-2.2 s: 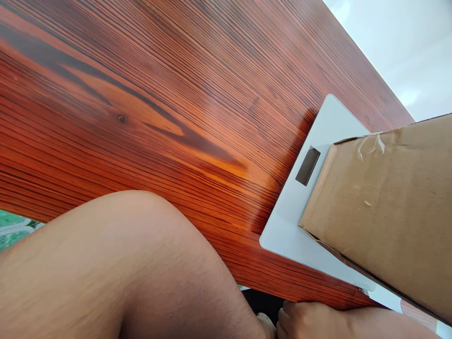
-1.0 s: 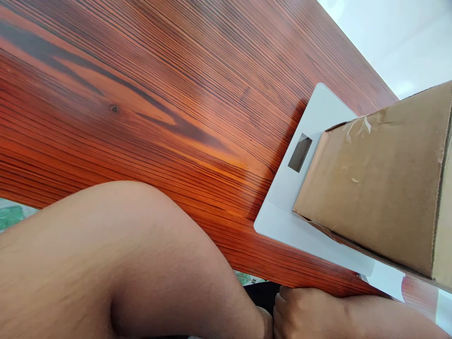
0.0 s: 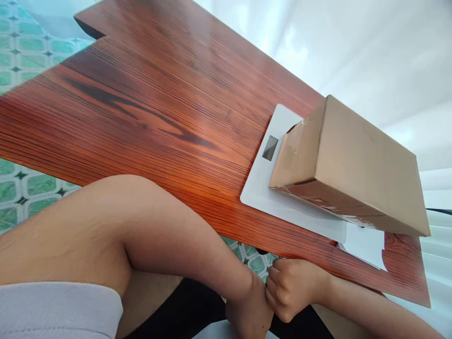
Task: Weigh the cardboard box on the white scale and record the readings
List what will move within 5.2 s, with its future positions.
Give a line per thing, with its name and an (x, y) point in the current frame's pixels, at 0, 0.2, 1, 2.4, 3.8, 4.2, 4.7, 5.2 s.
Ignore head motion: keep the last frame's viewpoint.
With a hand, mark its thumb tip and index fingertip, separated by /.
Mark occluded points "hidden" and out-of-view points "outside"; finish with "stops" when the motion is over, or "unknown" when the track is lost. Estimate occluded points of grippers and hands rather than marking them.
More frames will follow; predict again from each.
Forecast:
brown cardboard box: (350, 169) (350, 169) (350, 169) (343, 172) (367, 173) (375, 164) (357, 113) (236, 47)
left hand: (268, 338)/(266, 337) (249, 333)/(252, 330) outside (334, 155)/(316, 119) (334, 152)/(325, 103) (336, 140)/(333, 77) unknown
right hand: (269, 289)/(275, 294) (272, 291)/(277, 294) outside (398, 194)/(385, 175) (408, 199)/(375, 189) (407, 193)/(375, 186) (396, 160)/(356, 156) (336, 112)/(308, 124)

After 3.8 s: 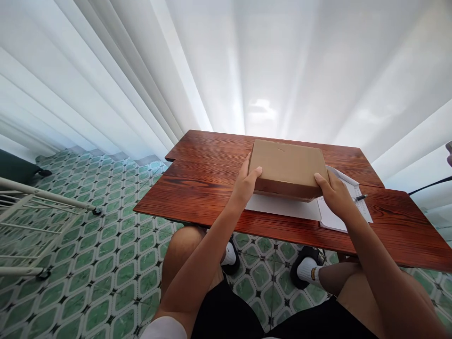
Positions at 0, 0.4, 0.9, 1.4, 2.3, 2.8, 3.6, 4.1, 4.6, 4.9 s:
brown cardboard box: (287, 169) (281, 165) (256, 156) (226, 155) (218, 166) (218, 166) (218, 168) (219, 169) (217, 171) (204, 170)
left hand: (259, 167)/(255, 152) (250, 164)/(247, 147) (217, 157)/(219, 140) (185, 155)/(186, 139) (179, 163)/(174, 150) (179, 165)/(176, 152) (179, 170)/(174, 158) (179, 171)/(176, 155) (190, 164)/(195, 144) (224, 170)/(233, 150)
right hand: (316, 174)/(312, 176) (309, 171)/(308, 174) (283, 161)/(283, 164) (250, 156)/(253, 160) (233, 164)/(237, 167) (233, 166)/(237, 167) (228, 167)/(233, 168) (226, 167)/(232, 168) (232, 166)/(240, 157) (244, 169)/(241, 157)

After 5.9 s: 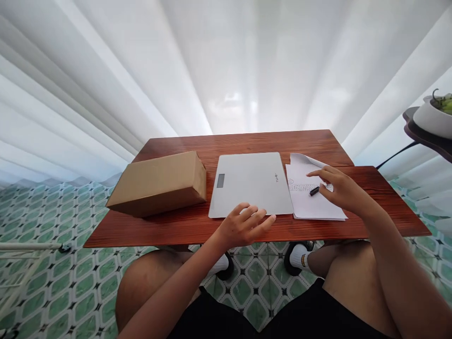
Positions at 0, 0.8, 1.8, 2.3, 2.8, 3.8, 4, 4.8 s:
black pen: (318, 189) (319, 187) (368, 183) (363, 185) stops
left hand: (262, 222)/(273, 218) (331, 232)/(342, 232) (331, 223)/(342, 209) (333, 223)/(341, 211) stops
right hand: (321, 186)/(307, 178) (327, 186)/(324, 184) (339, 177)/(346, 185) (334, 182)/(342, 189) stops

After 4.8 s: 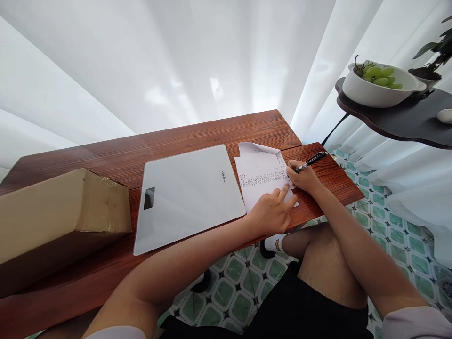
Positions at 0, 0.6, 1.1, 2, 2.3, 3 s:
black pen: (308, 164) (297, 167) (265, 164) (256, 167) stops
left hand: (287, 212)/(292, 199) (288, 212)/(294, 197) (287, 211)/(293, 196) (288, 212)/(284, 207) (283, 223)/(284, 212) (173, 236)/(183, 219)
right hand: (286, 170)/(294, 175) (288, 158)/(291, 154) (278, 165)/(276, 159) (267, 154)/(269, 163) (262, 157)/(266, 168) (263, 161)/(268, 171)

